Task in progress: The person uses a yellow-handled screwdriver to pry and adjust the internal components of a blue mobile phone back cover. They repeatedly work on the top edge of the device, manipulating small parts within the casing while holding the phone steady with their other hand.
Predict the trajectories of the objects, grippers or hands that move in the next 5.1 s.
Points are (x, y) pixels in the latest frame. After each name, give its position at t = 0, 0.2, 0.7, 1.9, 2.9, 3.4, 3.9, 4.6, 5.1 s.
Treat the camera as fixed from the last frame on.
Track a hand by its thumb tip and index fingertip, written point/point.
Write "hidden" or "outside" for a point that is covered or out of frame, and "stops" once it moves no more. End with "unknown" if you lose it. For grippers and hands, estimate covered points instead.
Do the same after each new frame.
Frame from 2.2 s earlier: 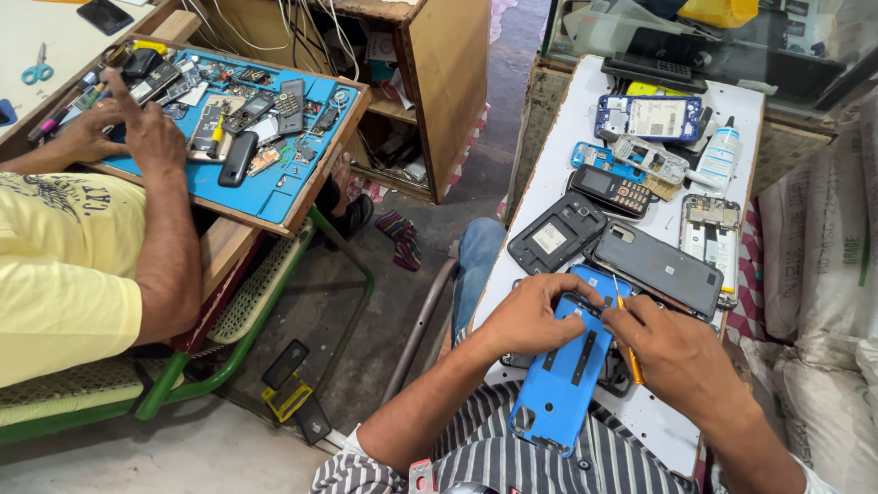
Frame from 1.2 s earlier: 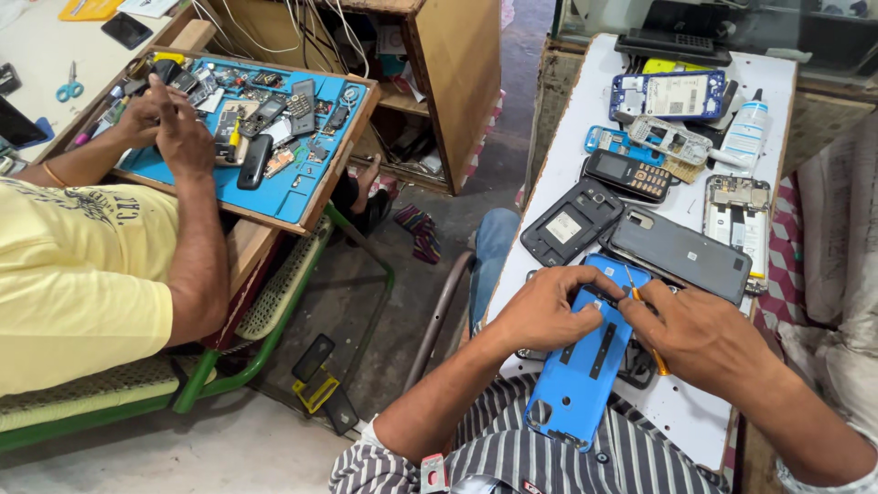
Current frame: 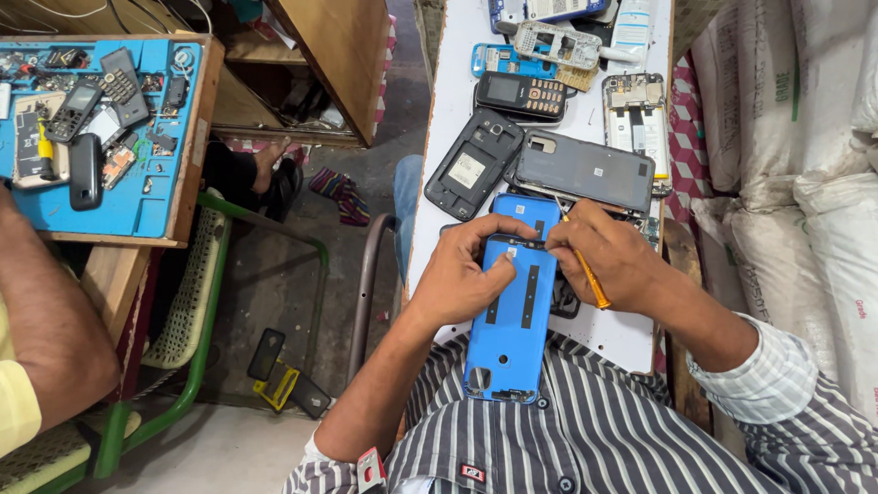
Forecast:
blue phone back cover: (510, 318) (509, 319) (511, 322) (532, 316) (532, 318) (536, 321) (532, 317) stops
yellow-handled screwdriver: (583, 261) (595, 263) (599, 266) (595, 281) (613, 259) (615, 259) (613, 253) (601, 265) (595, 285)
left hand: (513, 260)/(529, 238) (507, 260)/(524, 240) (512, 257)/(526, 234) (507, 257)/(519, 226) (530, 257)/(531, 228) (544, 250)/(530, 230) (532, 240)/(526, 230) (530, 236)/(527, 224) (538, 238)/(521, 228)
right hand: (557, 252)/(555, 241) (563, 254)/(562, 240) (553, 267)/(564, 241) (565, 271)/(569, 252) (587, 258)/(584, 245) (588, 259)/(581, 243) (586, 250)/(579, 235) (573, 264)/(566, 246) (561, 283)/(560, 264)

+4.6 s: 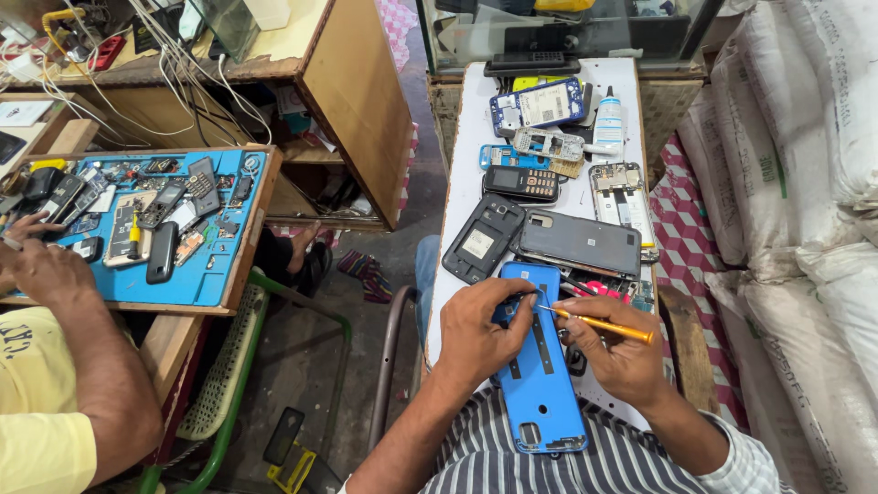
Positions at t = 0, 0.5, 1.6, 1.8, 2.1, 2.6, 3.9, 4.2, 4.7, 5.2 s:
yellow-handled screwdriver: (598, 324) (593, 342) (583, 332) (583, 332) (588, 323) (604, 316) (624, 321) (640, 333) (646, 343) (644, 334)
left hand: (532, 297)/(528, 286) (538, 299)/(524, 290) (520, 298)/(527, 291) (519, 298)/(528, 293) (519, 298)/(528, 292) (521, 312)/(533, 292) (548, 315)/(553, 286) (540, 324)/(549, 290) (555, 310)/(551, 304) (551, 309)/(549, 303)
right hand: (572, 323)/(565, 307) (563, 340)/(561, 322) (554, 324)/(580, 305) (553, 323)/(574, 305) (558, 321)/(572, 306) (574, 313)/(587, 300) (591, 315)/(614, 307) (602, 324)/(633, 314) (610, 329)/(648, 323) (607, 323)/(642, 318)

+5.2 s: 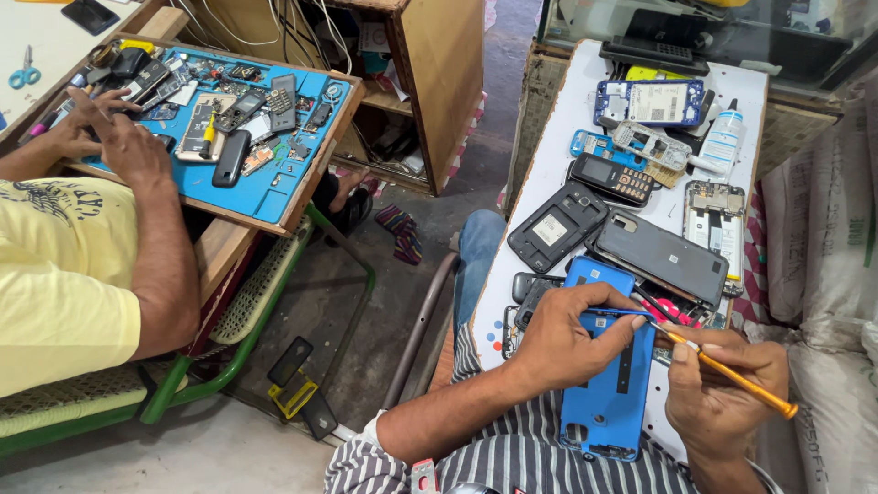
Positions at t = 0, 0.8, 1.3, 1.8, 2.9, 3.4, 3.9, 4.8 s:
blue phone back cover: (609, 384) (608, 384) (609, 381) (605, 379) (601, 381) (605, 371) (578, 364) (604, 367)
yellow-handled screwdriver: (720, 369) (713, 371) (699, 362) (698, 354) (694, 349) (697, 344) (660, 331) (690, 342)
left hand: (638, 319)/(633, 313) (638, 321)/(633, 313) (634, 315)/(627, 312) (630, 313)/(624, 312) (626, 311)/(619, 306) (624, 307)/(616, 305) (595, 299)/(587, 298) (629, 299)/(624, 295)
right hand: (681, 348)/(721, 352) (678, 352)/(717, 352) (664, 343)/(698, 344) (662, 340)/(694, 339) (660, 333)/(691, 332) (666, 324)/(690, 330) (632, 320)/(659, 320) (660, 324)/(686, 319)

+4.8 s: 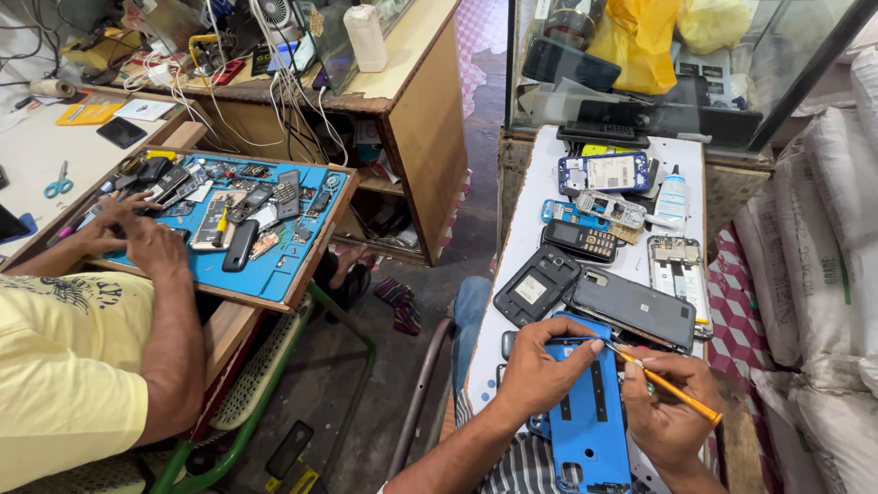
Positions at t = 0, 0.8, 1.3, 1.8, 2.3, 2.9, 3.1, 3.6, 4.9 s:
blue phone back cover: (586, 414) (583, 415) (579, 422) (582, 417) (606, 421) (598, 414) (597, 415) (599, 420) (574, 427)
yellow-handled screwdriver: (663, 383) (663, 377) (661, 381) (664, 383) (679, 366) (679, 368) (682, 371) (681, 382) (668, 371)
left hand: (600, 345)/(596, 343) (598, 346)/(593, 346) (592, 351)/(590, 350) (595, 348)/(593, 347) (588, 365)/(611, 335) (587, 363)/(609, 333) (587, 362)/(610, 330) (589, 363)/(608, 337) (587, 360)/(591, 350)
right hand: (633, 368)/(656, 361) (636, 366)/(651, 363) (632, 369)/(651, 365) (635, 364)/(655, 361) (654, 357)/(668, 351) (656, 358)/(667, 354) (659, 359)/(673, 355) (650, 366)/(668, 363) (638, 363)/(649, 357)

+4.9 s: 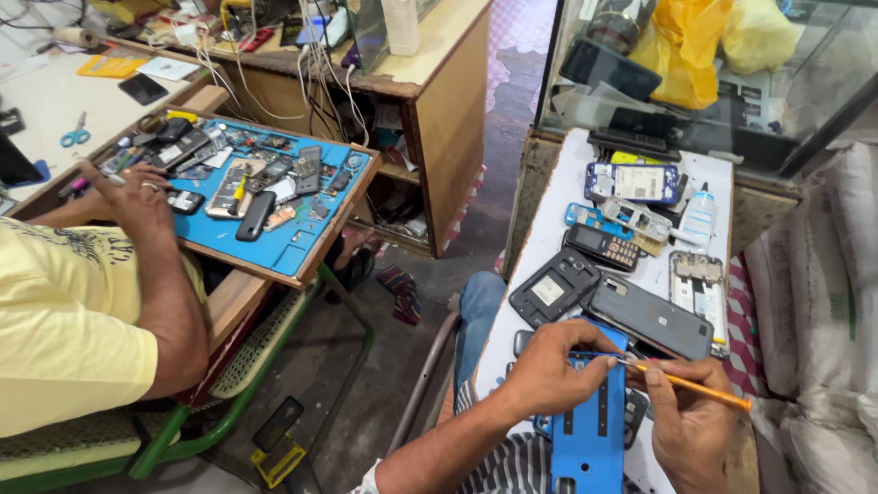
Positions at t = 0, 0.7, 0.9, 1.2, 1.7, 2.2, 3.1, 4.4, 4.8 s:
blue phone back cover: (589, 428) (598, 422) (599, 419) (602, 418) (605, 420) (606, 424) (609, 427) stops
right hand: (655, 372)/(666, 368) (664, 369)/(677, 363) (667, 364)/(679, 358) (666, 360)/(674, 358) (670, 361)/(675, 358) (660, 368)/(674, 366) stops

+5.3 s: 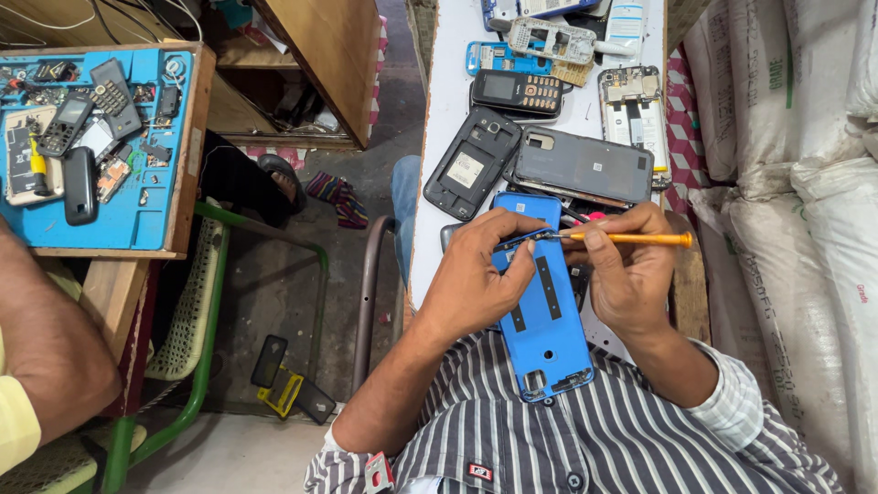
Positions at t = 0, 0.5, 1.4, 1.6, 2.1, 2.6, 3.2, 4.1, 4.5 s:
blue phone back cover: (540, 316) (541, 318) (541, 319) (542, 320) (538, 316) (537, 320) (528, 327) (521, 325) (535, 333)
yellow-handled screwdriver: (624, 237) (622, 236) (623, 243) (622, 242) (614, 243) (612, 245) (604, 243) (614, 276) (606, 283)
left hand: (531, 244)/(541, 227) (530, 247)/(539, 230) (531, 247)/(540, 232) (531, 247)/(541, 233) (519, 251)/(533, 227) (529, 255)/(531, 234) (533, 259)/(527, 235) (487, 269)/(519, 233) (494, 272)/(527, 238)
right hand: (594, 232)/(608, 226) (590, 233)/(603, 227) (589, 240)/(602, 232) (588, 240)/(601, 232) (584, 240)/(596, 233) (576, 241)/(590, 233) (572, 240)/(586, 233) (582, 265)/(597, 254) (581, 276)/(584, 257)

